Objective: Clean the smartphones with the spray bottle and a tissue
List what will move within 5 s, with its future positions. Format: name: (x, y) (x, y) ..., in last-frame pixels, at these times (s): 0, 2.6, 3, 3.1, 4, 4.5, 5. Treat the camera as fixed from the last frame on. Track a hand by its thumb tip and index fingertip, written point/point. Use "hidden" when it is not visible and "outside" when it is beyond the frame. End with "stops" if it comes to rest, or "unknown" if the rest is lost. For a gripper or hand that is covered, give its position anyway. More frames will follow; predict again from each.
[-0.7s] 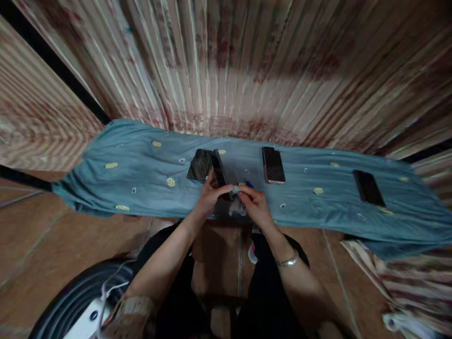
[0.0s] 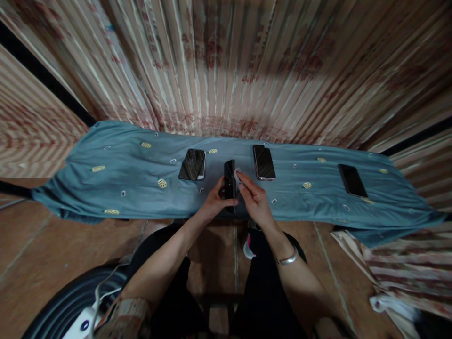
black smartphone: (230, 181) (234, 187) (231, 186) (229, 185) (222, 183) (213, 178) (223, 182)
white tissue: (238, 179) hidden hidden hidden (232, 192) (226, 191) (229, 184)
left hand: (240, 202)/(230, 176) (243, 211)/(226, 176) (242, 206)/(231, 177) (241, 203)/(233, 179) (231, 193)/(231, 184) (221, 184)/(223, 183) (236, 196)/(229, 178)

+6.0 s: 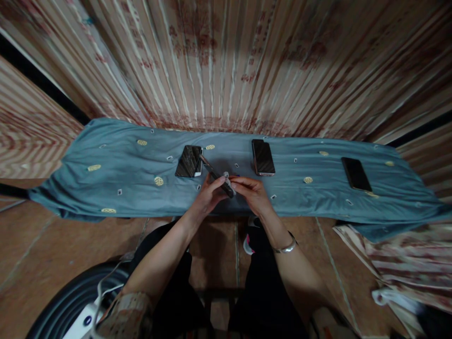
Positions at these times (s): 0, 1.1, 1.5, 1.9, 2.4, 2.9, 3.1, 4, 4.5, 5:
black smartphone: (215, 175) (209, 175) (209, 174) (220, 178) (229, 178) (233, 180) (234, 180) (235, 185) (235, 183) (238, 182)
white tissue: (227, 179) (226, 187) (227, 190) (230, 186) (238, 191) (245, 195) (246, 195) (248, 197) stops
left hand: (226, 178)/(224, 173) (211, 168)/(217, 170) (215, 172)/(219, 173) (232, 188)/(225, 172) (240, 203)/(223, 166) (235, 205)/(222, 168) (236, 206)/(223, 168) stops
right hand: (230, 184)/(227, 182) (228, 191)/(226, 189) (227, 189)/(225, 188) (229, 185)/(226, 183) (232, 181)/(229, 180) (246, 172)/(243, 176) (248, 171)/(243, 173) (250, 173)/(243, 178) (251, 172)/(245, 178) (255, 171)/(247, 173)

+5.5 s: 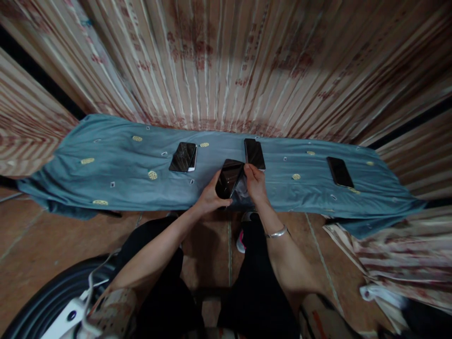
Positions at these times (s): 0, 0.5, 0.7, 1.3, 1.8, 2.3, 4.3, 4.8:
black smartphone: (229, 178) (224, 174) (218, 166) (218, 178) (209, 167) (212, 171) (231, 167) (233, 168)
translucent grey phone case: hidden (224, 175) (218, 168) (217, 184) (206, 170) (209, 175) stops
white tissue: (241, 189) (237, 189) (230, 195) (231, 196) (224, 202) (222, 205) (242, 193) (243, 194)
left hand: (233, 201)/(225, 170) (233, 192)/(222, 168) (230, 186)/(219, 165) (214, 172)/(216, 173) (202, 169)/(202, 165) (209, 172)/(207, 173) (201, 172)/(204, 168) (208, 175)/(205, 164)
right hand: (245, 165)/(241, 173) (235, 167)/(236, 178) (226, 172)/(227, 183) (227, 171)/(231, 184) (215, 187)/(229, 196) (214, 191)/(229, 200) (241, 173)/(243, 175) (242, 173)/(245, 177)

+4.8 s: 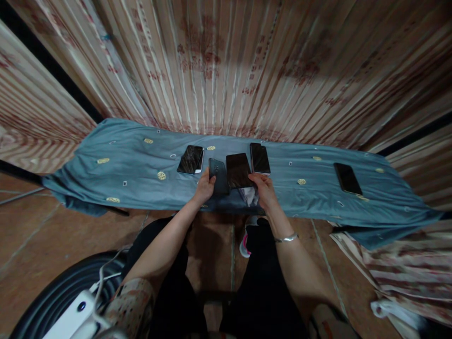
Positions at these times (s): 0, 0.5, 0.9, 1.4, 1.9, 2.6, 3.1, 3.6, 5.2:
black smartphone: (239, 170) (238, 171) (225, 171) (214, 170) (224, 182) (226, 175) (229, 182) (231, 178) (211, 170)
translucent grey phone case: (218, 176) (219, 175) (215, 161) stops
white tissue: (249, 196) (248, 195) (239, 197) (235, 190) (228, 166) (221, 171) (229, 163) (239, 169) (221, 182)
left hand: (214, 176)/(212, 166) (217, 174)/(214, 164) (213, 166)/(225, 166) (201, 162)/(222, 162) (219, 173)/(227, 173) (220, 176)/(227, 172) (229, 174)/(233, 171) (230, 171)/(233, 171) (203, 160)/(216, 161)
right hand: (248, 176)/(250, 180) (247, 176)/(250, 181) (235, 175)/(237, 180) (230, 176)/(229, 179) (230, 175)/(225, 163) (228, 184)/(219, 167) (234, 175)/(231, 158) (240, 171)/(238, 159) (227, 190)/(220, 178)

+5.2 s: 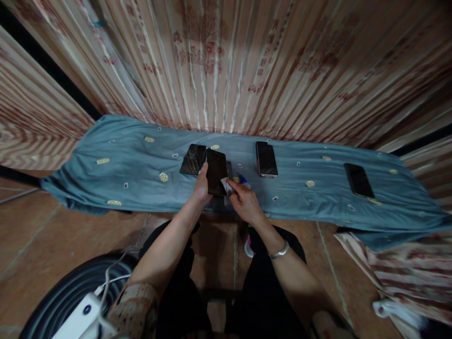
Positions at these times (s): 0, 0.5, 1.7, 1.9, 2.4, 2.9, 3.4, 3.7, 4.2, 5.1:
black smartphone: (216, 172) (214, 171) (214, 167) (217, 166) (228, 176) (224, 182) (220, 168) (215, 169) (211, 169) (221, 184)
white tissue: (226, 185) (226, 189) (213, 187) (216, 182) (225, 173) (220, 171) (212, 184) (208, 186) (213, 185) (218, 176)
left hand: (207, 162)/(220, 163) (203, 160)/(217, 159) (202, 163)/(222, 162) (207, 163)/(223, 167) (218, 170)/(231, 166) (212, 168)/(231, 167) (203, 165)/(221, 168) (198, 163)/(216, 160) (194, 160)/(217, 160) (213, 171)/(227, 168)
right hand: (233, 194)/(225, 181) (231, 192)/(224, 184) (215, 189)/(210, 183) (218, 185)/(213, 180) (227, 174)/(222, 167) (228, 178)/(217, 168) (217, 190)/(205, 181) (213, 193)/(201, 186) (218, 192)/(208, 186) (220, 185)/(215, 170)

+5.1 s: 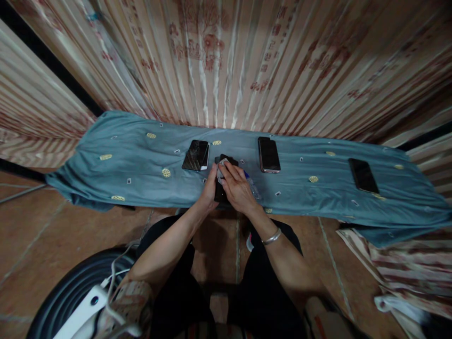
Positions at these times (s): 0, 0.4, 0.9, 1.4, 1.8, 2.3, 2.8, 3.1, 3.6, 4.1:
black smartphone: (223, 179) (223, 185) (223, 181) (219, 171) (213, 165) (209, 164) (209, 164) (210, 165) (215, 168) (220, 174)
white tissue: (220, 170) (223, 165) (227, 164) (219, 170) (212, 176) (208, 181) (215, 180) (217, 179) (223, 174) (228, 167)
left hand: (215, 165)/(229, 163) (219, 166)/(230, 161) (216, 165)/(230, 160) (206, 158)/(225, 158) (200, 156)/(218, 159) (193, 153)/(216, 156) (191, 151)/(214, 153) (193, 152)/(216, 154) (202, 155)/(222, 154) (210, 158)/(227, 157)
right hand: (222, 180)/(217, 165) (225, 174)/(220, 160) (228, 171)/(226, 159) (222, 179)/(216, 166) (217, 186)/(210, 173) (215, 191)/(204, 180) (221, 188)/(211, 180) (222, 187)/(213, 178) (227, 181)/(220, 172) (233, 174)/(226, 165)

